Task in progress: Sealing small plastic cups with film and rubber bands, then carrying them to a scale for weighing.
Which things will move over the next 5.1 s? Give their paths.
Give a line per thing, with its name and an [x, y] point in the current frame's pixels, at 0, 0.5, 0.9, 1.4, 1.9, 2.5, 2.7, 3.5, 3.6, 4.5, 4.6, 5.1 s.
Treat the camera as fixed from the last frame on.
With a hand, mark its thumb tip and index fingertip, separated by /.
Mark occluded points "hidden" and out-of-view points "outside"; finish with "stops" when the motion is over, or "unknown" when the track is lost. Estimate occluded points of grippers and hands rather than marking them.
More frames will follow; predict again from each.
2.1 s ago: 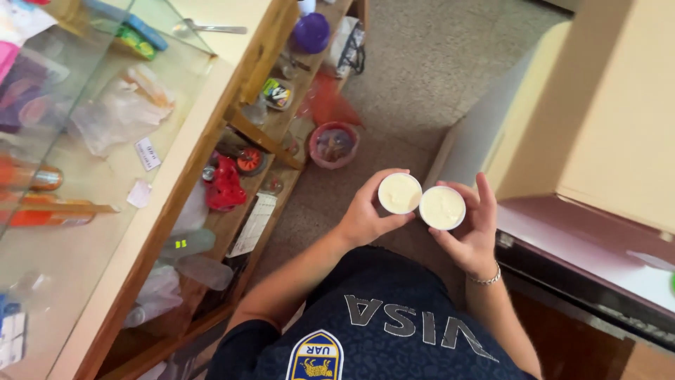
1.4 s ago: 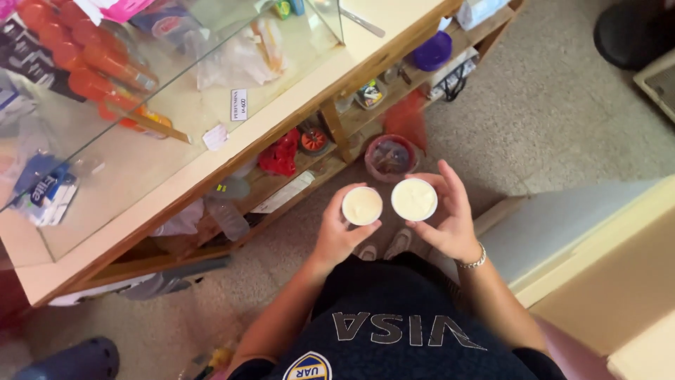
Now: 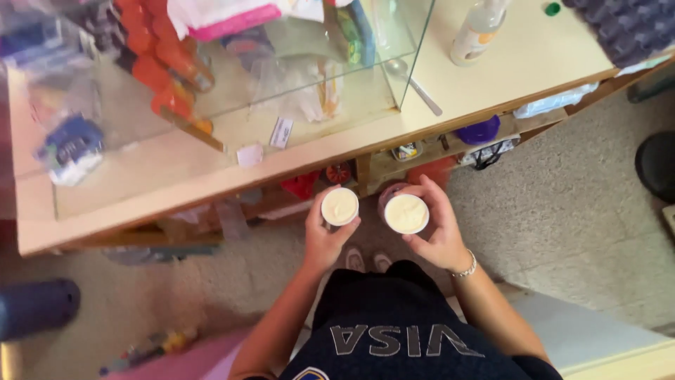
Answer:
small white plastic cup of cream: [340, 207] [252, 264] [143, 352] outside outside outside outside outside outside outside outside outside
small white plastic cup of cream: [406, 214] [314, 230] [155, 313] outside outside outside outside outside outside outside outside outside
left hand: [360, 219]/[337, 187] [272, 259]/[239, 253] [157, 338]/[124, 346] outside outside outside outside outside outside outside outside outside
right hand: [404, 235]/[427, 173] [325, 248]/[304, 188] [175, 322]/[120, 281] outside outside outside outside outside outside outside outside outside

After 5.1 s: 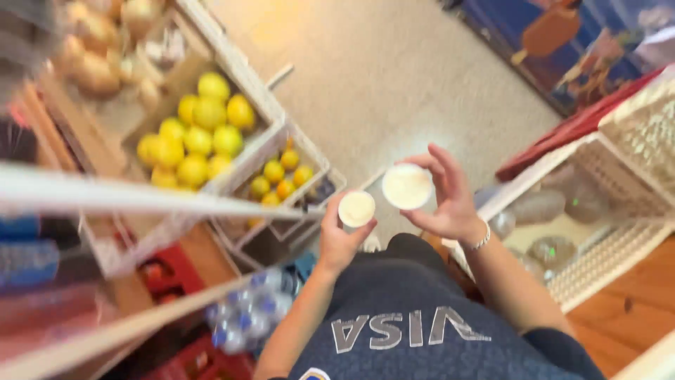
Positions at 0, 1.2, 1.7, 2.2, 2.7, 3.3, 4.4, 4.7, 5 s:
small white plastic cup of cream: [356, 209] outside outside outside outside outside outside outside outside
small white plastic cup of cream: [407, 187] outside outside outside outside outside outside outside outside
left hand: [378, 221]/[353, 191] outside outside outside outside outside outside outside outside
right hand: [400, 212]/[434, 141] outside outside outside outside outside outside outside outside

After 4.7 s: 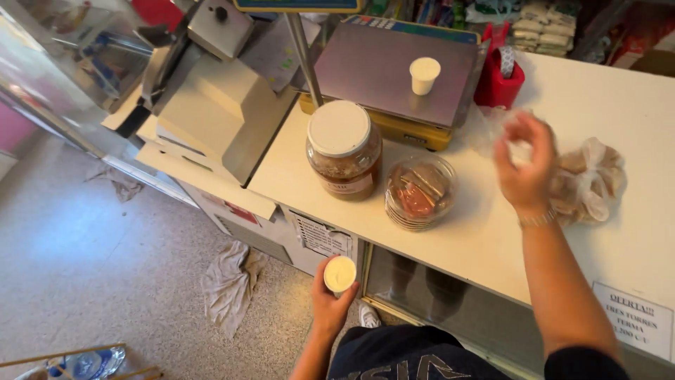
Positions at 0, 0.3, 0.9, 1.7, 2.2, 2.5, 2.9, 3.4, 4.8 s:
small white plastic cup of cream: [340, 274] [365, 268] [391, 277] [394, 281] [363, 293] [356, 285] [369, 241] [461, 83] [440, 73]
small white plastic cup of cream: [424, 74] [424, 74] [424, 74] [424, 74] [425, 71] [424, 71] [457, 106] [586, 302] [617, 278]
left hand: [358, 282]/[341, 258] [378, 283]/[366, 251] [406, 293]/[392, 261] [409, 294]/[390, 264] [380, 304]/[360, 277] [375, 298]/[357, 270] [386, 263]/[370, 224] [472, 99]/[447, 75] [341, 220]/[343, 225]
right hand: [499, 138]/[520, 116] [547, 227]/[555, 221] [510, 230]/[515, 222] [496, 170]/[499, 161] [412, 95]/[449, 36] [408, 87]/[447, 31] [440, 127]/[491, 64] [563, 308]/[640, 281] [594, 274]/[624, 259]

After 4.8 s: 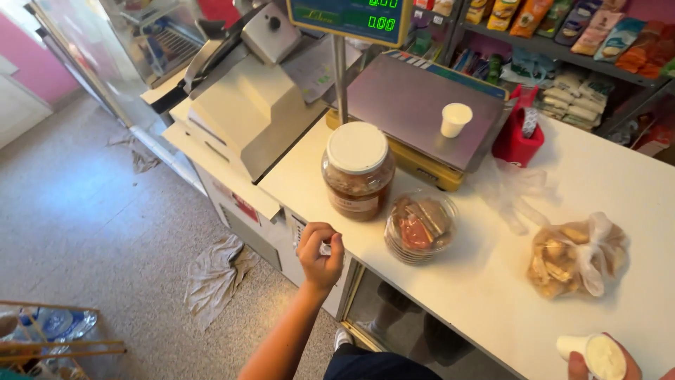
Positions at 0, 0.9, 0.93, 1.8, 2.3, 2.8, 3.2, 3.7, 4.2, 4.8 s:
small white plastic cup of cream: [456, 118] [456, 118] [456, 118] [460, 114] [458, 113] [561, 270] outside outside hidden hidden
small white plastic cup of cream: [599, 356] [607, 377] [610, 379] outside outside outside outside outside hidden hidden
left hand: [336, 233]/[337, 239] [395, 236]/[392, 234] [403, 233]/[399, 230] [467, 131]/[439, 83] [464, 123]/[441, 82] [537, 298]/[562, 217] outside outside unknown
right hand: [576, 347]/[610, 338] [583, 368]/outside [585, 371]/outside outside outside outside outside outside unknown

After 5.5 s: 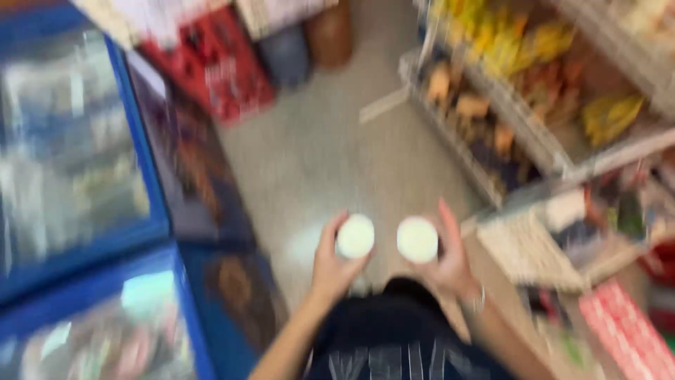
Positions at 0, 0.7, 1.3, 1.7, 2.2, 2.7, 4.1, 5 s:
small white plastic cup of cream: [355, 236] outside outside outside outside outside outside outside
small white plastic cup of cream: [418, 240] outside outside outside outside outside outside outside
left hand: [373, 251]/[344, 214] outside outside outside outside outside outside outside
right hand: [406, 265]/[443, 205] outside outside outside outside outside outside outside

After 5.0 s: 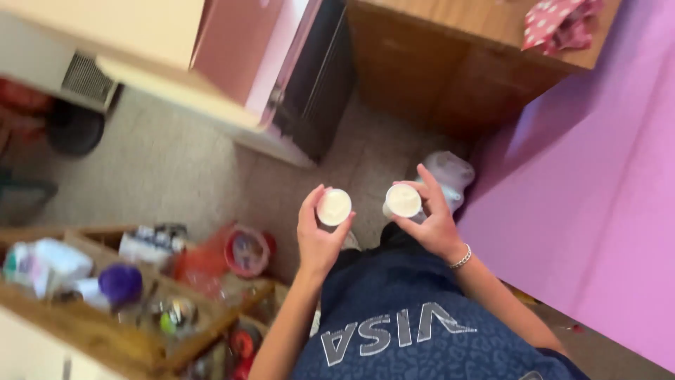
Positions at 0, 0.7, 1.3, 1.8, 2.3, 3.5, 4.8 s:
small white plastic cup of cream: [333, 207] [393, 11] outside stops
small white plastic cup of cream: [403, 202] [450, 2] outside stops
left hand: [356, 215]/[322, 184] [405, 26]/outside outside outside outside outside outside
right hand: [394, 219]/[424, 165] [430, 24]/outside outside outside outside outside unknown

